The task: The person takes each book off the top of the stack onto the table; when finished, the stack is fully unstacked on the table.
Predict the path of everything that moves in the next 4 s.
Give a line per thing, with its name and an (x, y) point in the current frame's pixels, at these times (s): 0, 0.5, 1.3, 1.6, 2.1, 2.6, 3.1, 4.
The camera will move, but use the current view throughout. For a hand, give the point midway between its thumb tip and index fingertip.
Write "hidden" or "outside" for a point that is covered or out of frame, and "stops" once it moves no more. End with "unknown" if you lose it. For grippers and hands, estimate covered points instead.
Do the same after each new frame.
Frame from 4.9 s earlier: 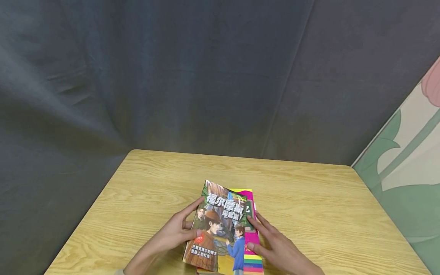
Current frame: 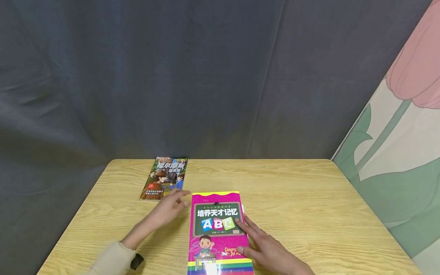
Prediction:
pink ABC book: (219, 233) (219, 233) (219, 233) (219, 233) (219, 232) (218, 232) (208, 230) (205, 202)
left hand: (194, 197) (203, 219) unknown
right hand: (241, 232) (238, 224) (241, 220) (239, 221) (237, 222) (239, 222) (242, 237) (240, 238)

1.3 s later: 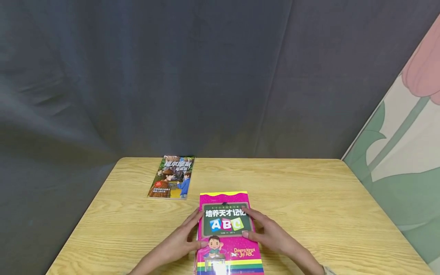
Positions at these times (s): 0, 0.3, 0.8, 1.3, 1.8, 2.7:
pink ABC book: (227, 232) (227, 232) (225, 231) (224, 232) (214, 229) (212, 200)
right hand: (247, 220) (246, 221) (243, 221) (245, 222) (248, 237) (247, 238)

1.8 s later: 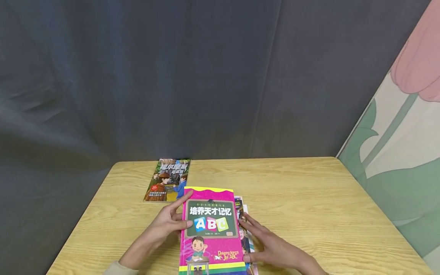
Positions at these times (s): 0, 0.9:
pink ABC book: (210, 231) (208, 202)
left hand: (197, 206) (195, 178)

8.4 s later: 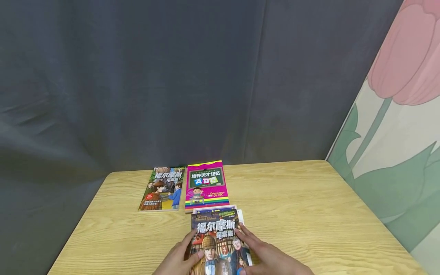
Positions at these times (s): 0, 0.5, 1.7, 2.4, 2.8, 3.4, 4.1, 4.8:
right hand: (241, 248) (238, 254) (238, 240) (237, 239) (240, 240) (240, 239) (239, 236) (243, 240)

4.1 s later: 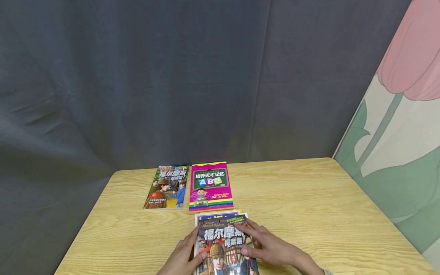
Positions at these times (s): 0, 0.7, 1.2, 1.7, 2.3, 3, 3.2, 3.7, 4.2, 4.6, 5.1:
Sherlock Holmes book with detective in tan coat on cover: (226, 249) (229, 250) (229, 250) (230, 249) (231, 249) (228, 246) (229, 246) (240, 235) (251, 208) (255, 187) (255, 176)
right hand: (244, 236) (248, 240) (247, 240) (247, 239) (250, 240) (249, 235) (249, 236) (259, 218) (267, 188) (271, 170) (268, 160)

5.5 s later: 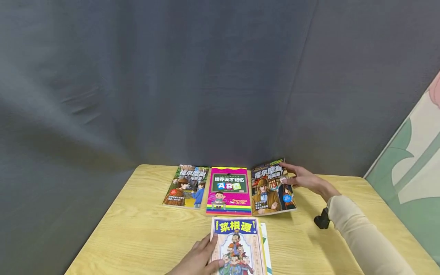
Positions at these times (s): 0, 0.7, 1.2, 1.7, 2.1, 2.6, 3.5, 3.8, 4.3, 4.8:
right hand: (286, 172) (286, 177) (289, 178) (267, 214) (257, 225) (259, 227) (260, 230) stops

